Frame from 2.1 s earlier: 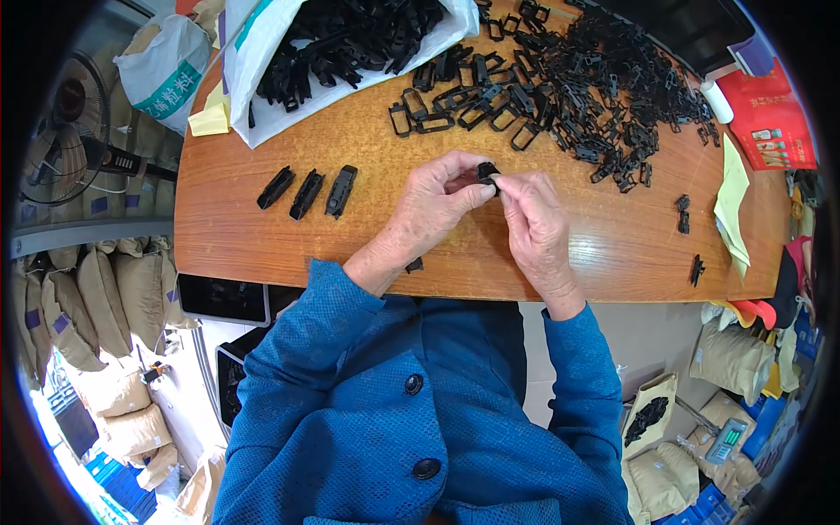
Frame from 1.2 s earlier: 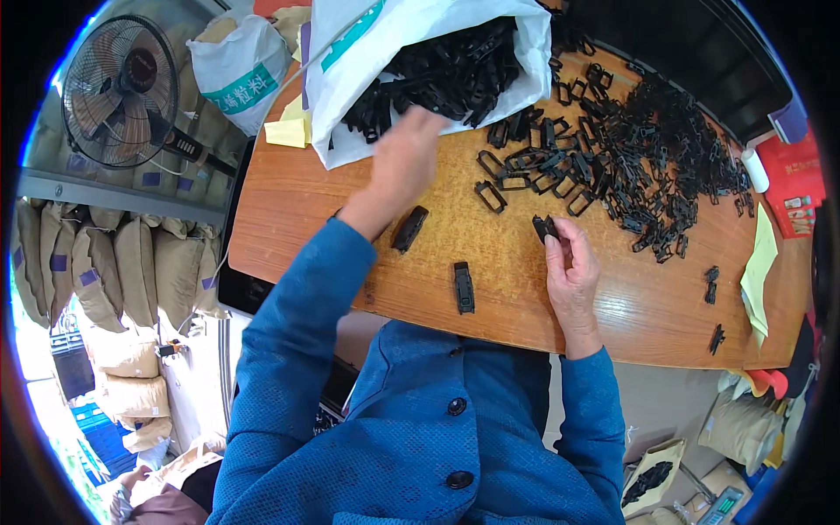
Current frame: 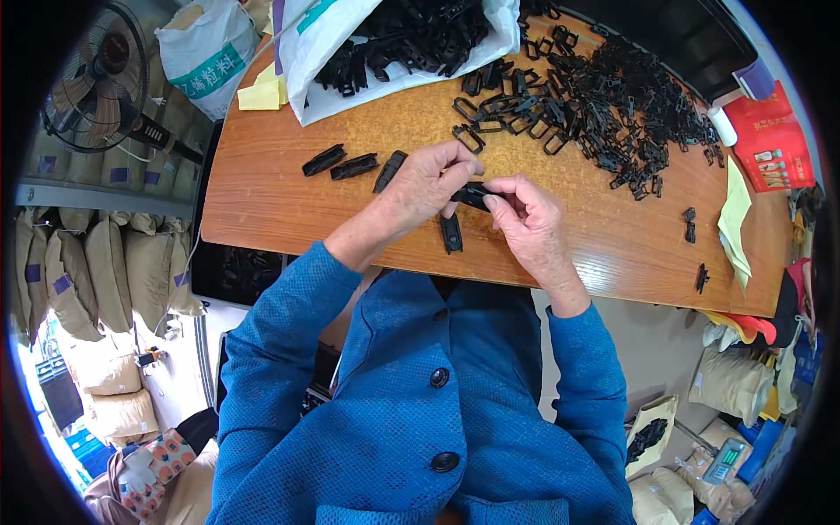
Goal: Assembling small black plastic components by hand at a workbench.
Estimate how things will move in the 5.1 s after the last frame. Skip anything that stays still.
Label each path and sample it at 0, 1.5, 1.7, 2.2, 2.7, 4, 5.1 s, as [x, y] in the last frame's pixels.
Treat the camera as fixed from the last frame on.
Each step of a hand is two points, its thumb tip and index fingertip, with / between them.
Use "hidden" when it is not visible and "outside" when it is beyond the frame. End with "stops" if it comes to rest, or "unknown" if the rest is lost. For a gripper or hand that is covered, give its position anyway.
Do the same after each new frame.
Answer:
black plastic buckle body: [469, 194] [422, 141] stops
black rectangular plastic frame: [469, 138] [466, 149] [468, 158] [494, 186] [495, 189] [505, 151] [477, 177]
small black plastic insert: hidden [572, 154] [575, 169] [544, 167] [502, 189] hidden hidden
black plastic buckle body: hidden hidden hidden hidden hidden [419, 80] [465, 173]
left hand: [476, 168]/[479, 179] [457, 157]/[462, 137] [459, 170]/[464, 149] [488, 195]/[495, 172] [502, 204]/[503, 176] [410, 84]/[412, 71] [484, 178]/[482, 147]
right hand: [490, 201]/[487, 190] [588, 168]/[580, 157] [589, 183]/[581, 172] [550, 182]/[551, 175] [514, 199]/[515, 195] [510, 161]/[511, 144] [490, 182]/[486, 170]

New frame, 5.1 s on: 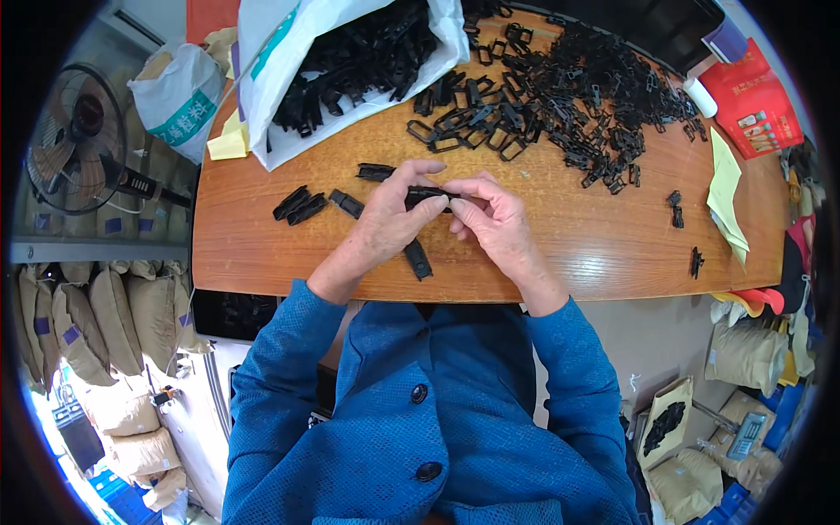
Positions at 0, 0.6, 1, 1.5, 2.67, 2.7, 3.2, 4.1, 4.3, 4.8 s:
black plastic buckle: [291, 202] [291, 202] [291, 202] [291, 202] [291, 202] [291, 202] [291, 202] [291, 202] [277, 198] [214, 188]
black plastic buckle: [346, 203] [346, 203] [346, 203] [346, 203] [346, 203] [346, 203] [346, 203] [346, 203] [268, 237] [202, 222]
black plastic buckle: [417, 259] [417, 259] [417, 259] [417, 259] [417, 259] [417, 259] [417, 259] [417, 259] [347, 265] [215, 252]
black plastic buckle body: [375, 172] [375, 172] [375, 172] [375, 172] [375, 172] [375, 172] [375, 172] [375, 172] [293, 168] [229, 164]
black plastic buckle body: [424, 197] [434, 207] [424, 181] [424, 181] [424, 181] [424, 181] [428, 189] [435, 204] [374, 206] [249, 218]
black rectangular plastic frame: [421, 133] [421, 133] [425, 133] [405, 144] [473, 212] [471, 212] [449, 198] [454, 126] [451, 139] [445, 147]
small black plastic insert: hidden hidden hidden [589, 169] [482, 213] [481, 212] hidden hidden hidden hidden
left hand: [444, 200]/[440, 167] [452, 213]/[452, 176] [417, 142]/[418, 120] [404, 156]/[399, 136] [469, 226]/[471, 193] [469, 226]/[471, 193] [459, 210]/[451, 186] [446, 222]/[435, 195] [353, 211]/[347, 200] [303, 164]/[306, 152]
right hand: [452, 202]/[446, 190] [462, 211]/[465, 200] [603, 194]/[602, 170] [605, 157]/[603, 152] [496, 222]/[495, 205] [492, 223]/[490, 207] [465, 215]/[459, 198] [465, 140]/[462, 119] [460, 147]/[458, 130] [457, 154]/[451, 139]

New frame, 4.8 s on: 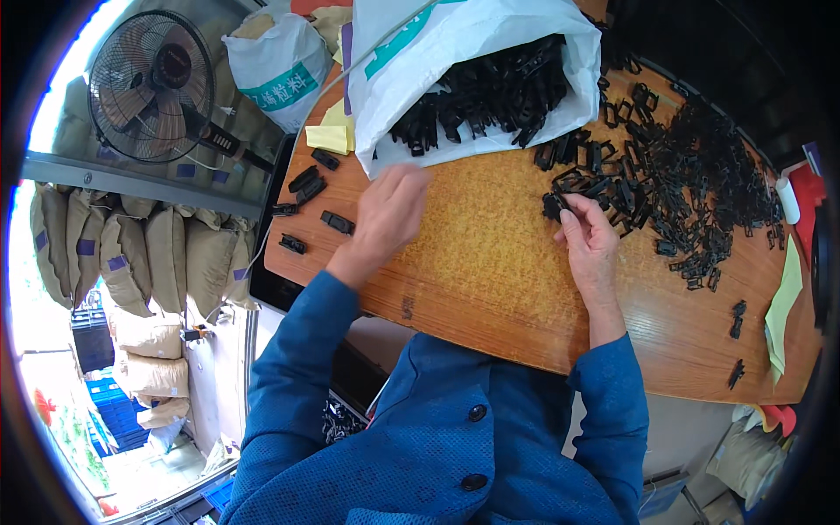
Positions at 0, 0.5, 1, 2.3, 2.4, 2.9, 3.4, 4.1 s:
black rectangular plastic frame: [554, 206] [547, 210] [545, 217] [531, 260] hidden hidden hidden hidden
black plastic buckle body: hidden hidden [442, 164] [525, 264] [528, 260] [573, 283] stops
black rectangular plastic frame: hidden hidden hidden [617, 229] [617, 229] [617, 229] [593, 227] [558, 225]
small black plastic insert: hidden hidden hidden hidden hidden hidden [667, 250] [625, 201]
left hand: [408, 183]/[415, 173] [374, 136]/[369, 121] [440, 177]/[433, 147] [530, 262]/[530, 228] [532, 260]/[532, 224] [599, 251]/[595, 231] [597, 237]/[610, 232] [566, 242]/[568, 209]
right hand: [563, 216]/[561, 198] [556, 215]/[554, 201] [553, 223]/[550, 210] [543, 261]/[544, 244] [542, 258]/[543, 244] [658, 252]/[664, 240] [669, 260]/[678, 250] [628, 228]/[631, 212]

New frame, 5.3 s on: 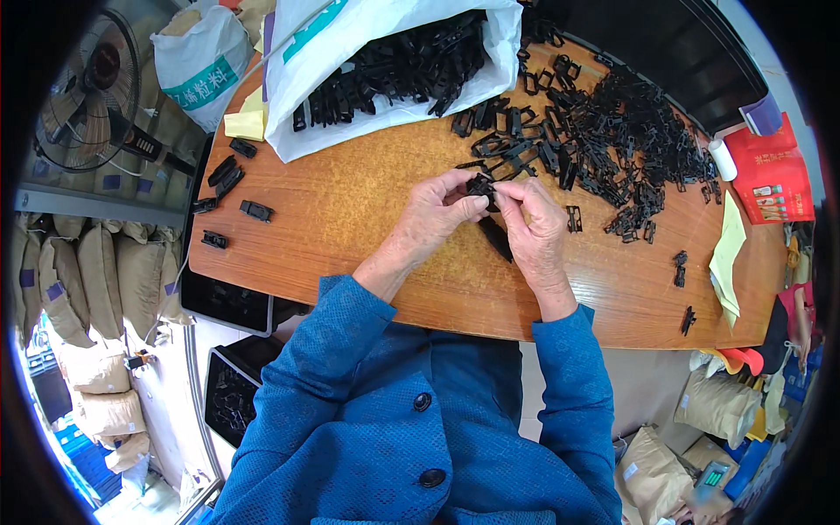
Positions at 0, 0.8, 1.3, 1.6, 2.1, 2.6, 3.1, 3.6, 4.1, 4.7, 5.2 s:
black plastic buckle body: [496, 239] [496, 239] [496, 239] [496, 239] [496, 239] [496, 239] [496, 239] [496, 239] [496, 239] [503, 254] [281, 218]
black rectangular plastic frame: [480, 189] [490, 182] [478, 189] [474, 207] [473, 239] hidden hidden hidden hidden hidden hidden
black plastic buckle body: hidden hidden [455, 171] [457, 185] [458, 229] [465, 223] [457, 240] [457, 240] [457, 240] [430, 208] [375, 197]
black rectangular plastic frame: hidden [473, 170] [473, 170] [473, 170] [473, 170] [473, 170] [473, 170] [477, 192] [479, 229] [551, 212] [477, 176]
small black plastic insert: [574, 219] [574, 219] [574, 219] [574, 219] [574, 219] [574, 219] [565, 217] [557, 214] [490, 230] hidden hidden
left hand: [484, 202]/[485, 182] [443, 115]/[436, 100] [453, 192]/[453, 137] [453, 211]/[464, 154] [459, 241]/[464, 202] [487, 239]/[481, 196] [464, 220]/[462, 195] [466, 204]/[466, 182] [484, 239]/[488, 207] [511, 257]/[510, 229] [346, 178]/[343, 159]
right hand: [499, 197]/[498, 188] [495, 195]/[495, 173] [492, 194]/[482, 179] [486, 209]/[478, 196] [478, 243]/[475, 232] [492, 235]/[490, 224] [561, 236]/[559, 224] [562, 228]/[562, 220] [506, 238]/[505, 232] [554, 222]/[554, 208] [489, 183]/[485, 170]

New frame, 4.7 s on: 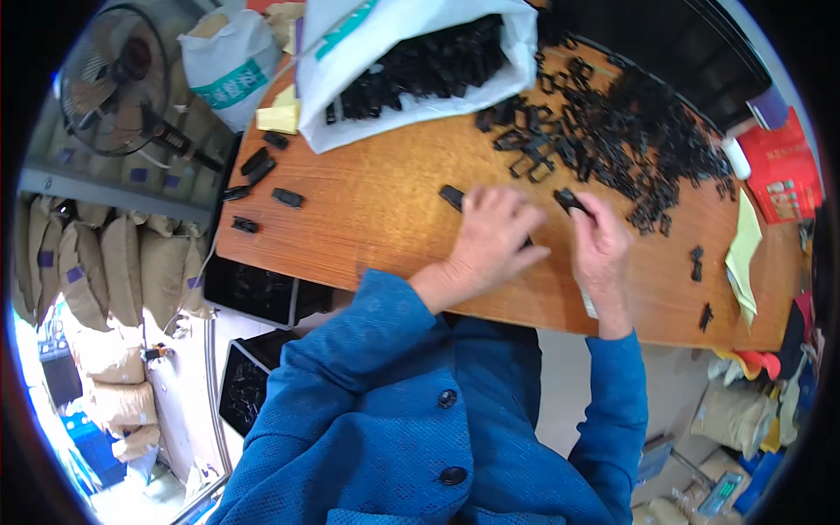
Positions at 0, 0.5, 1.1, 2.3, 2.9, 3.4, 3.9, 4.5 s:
black plastic buckle body: [524, 241] [313, 206] stops
black plastic buckle body: [454, 198] [398, 187] [336, 178] stops
black rectangular plastic frame: [568, 201] [498, 168] [496, 172] [473, 226] [465, 216] hidden hidden hidden
black plastic buckle body: hidden hidden [332, 129] [447, 216] [448, 217] [445, 215] [443, 212] [440, 208]
left hand: [532, 247]/[530, 219] [374, 171]/[371, 152] [342, 133]/[344, 119] [446, 229]/[454, 204] [464, 229]/[461, 195] [470, 221]/[465, 181] [507, 182]/[495, 164] [506, 181]/[496, 166]
right hand: [572, 211]/[571, 197] [509, 175]/[506, 163] [506, 178]/[503, 166] [485, 221]/[478, 216] [475, 221]/[470, 213] [472, 214]/[473, 208] [605, 185]/[611, 174] [599, 180]/[609, 178]

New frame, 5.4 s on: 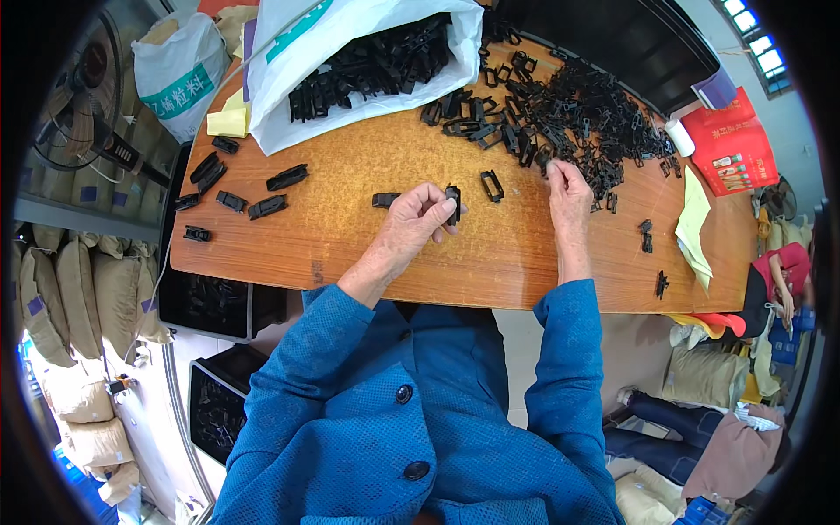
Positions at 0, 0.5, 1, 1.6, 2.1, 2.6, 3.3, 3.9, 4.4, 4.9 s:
black rectangular plastic frame: [453, 205] [447, 207] [451, 207] [437, 193] [423, 186] [404, 179] [417, 170] [391, 197] [411, 222] hidden
small black plastic insert: [543, 161] [517, 175] [491, 184] [444, 192] hidden hidden hidden hidden hidden hidden
black plastic buckle body: hidden hidden hidden hidden hidden hidden hidden [377, 174] [393, 214] [418, 213]
left hand: [452, 202]/[446, 212] [446, 208]/[442, 215] [451, 211]/[443, 213] [440, 205]/[432, 206] [427, 201]/[417, 198] [403, 189]/[394, 180] [296, 110]/[294, 74] [379, 200]/[373, 153] [398, 225]/[394, 199] [433, 218]/[428, 185]
right hand: [550, 166]/[552, 166] [525, 181]/[528, 171] [496, 193]/[495, 189] [450, 199]/[450, 197] [439, 193]/[436, 183] [418, 195]/[412, 168] [424, 178]/[421, 158] [403, 198]/[394, 185] [415, 225]/[407, 215] [443, 217]/[438, 208]

